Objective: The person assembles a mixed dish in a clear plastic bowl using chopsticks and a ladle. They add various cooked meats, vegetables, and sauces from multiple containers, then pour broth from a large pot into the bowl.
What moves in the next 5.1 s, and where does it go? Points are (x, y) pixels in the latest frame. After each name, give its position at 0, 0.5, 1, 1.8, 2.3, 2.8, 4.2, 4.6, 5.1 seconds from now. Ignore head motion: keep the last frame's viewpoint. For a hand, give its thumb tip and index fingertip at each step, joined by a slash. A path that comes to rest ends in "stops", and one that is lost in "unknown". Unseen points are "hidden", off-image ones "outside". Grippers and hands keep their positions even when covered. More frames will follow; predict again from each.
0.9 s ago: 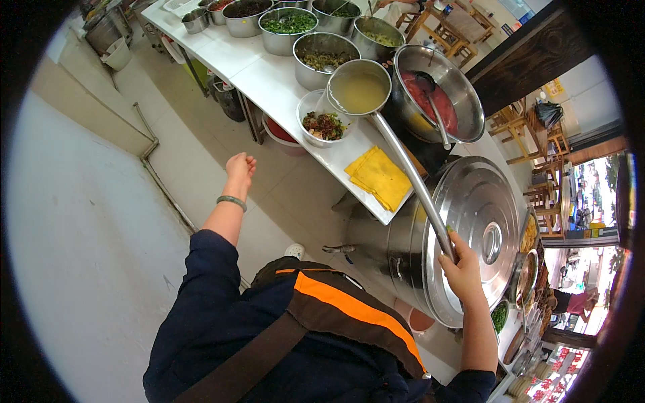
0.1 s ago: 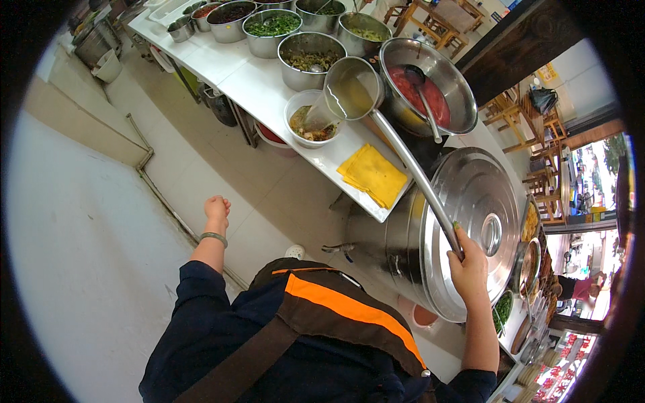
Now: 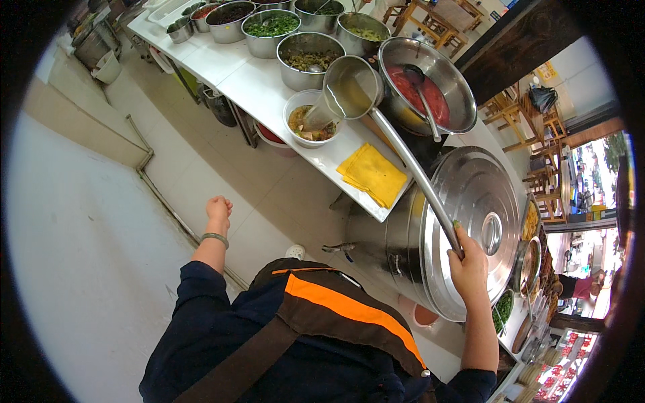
long-handled steel ladle: (397, 144) (395, 140) (386, 154) (517, 304) (506, 348) (493, 358) (493, 350) (427, 376) (413, 354)
large steel pot lid: (477, 232) (477, 232) (477, 232) (477, 232) (469, 235) (463, 231) (482, 217) (467, 222) (474, 220)
left hand: (223, 197)/(224, 197) (226, 200)/(228, 201) (231, 202)/(232, 203) (405, 220)/(402, 221) (494, 221)/(486, 217) (489, 207)/(488, 209) (508, 184)/(500, 186) (490, 196)/(489, 201) (497, 195)/(494, 196)
right hand: (455, 254)/(460, 226) (454, 251)/(457, 225) (426, 283)/(427, 255) (465, 396)/(478, 378) outside/(468, 398) outside (438, 386)/(441, 381) (384, 388)/(382, 388) (376, 374)/(375, 374)

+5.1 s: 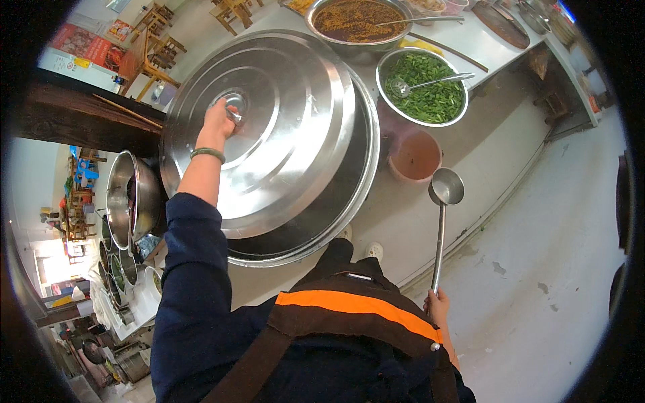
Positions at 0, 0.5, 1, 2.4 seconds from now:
long-handled steel ladle: (441, 227) (438, 208) (416, 184) hidden
large steel pot lid: (256, 129) (272, 152) (269, 155) hidden
left hand: (223, 99)/(227, 101) (237, 126)/(241, 128) (230, 260)/(222, 246) (167, 288)/(169, 289)
right hand: (430, 290)/(431, 292) (433, 258)/(433, 257) (424, 188)/(420, 191) (167, 263)/(169, 252)

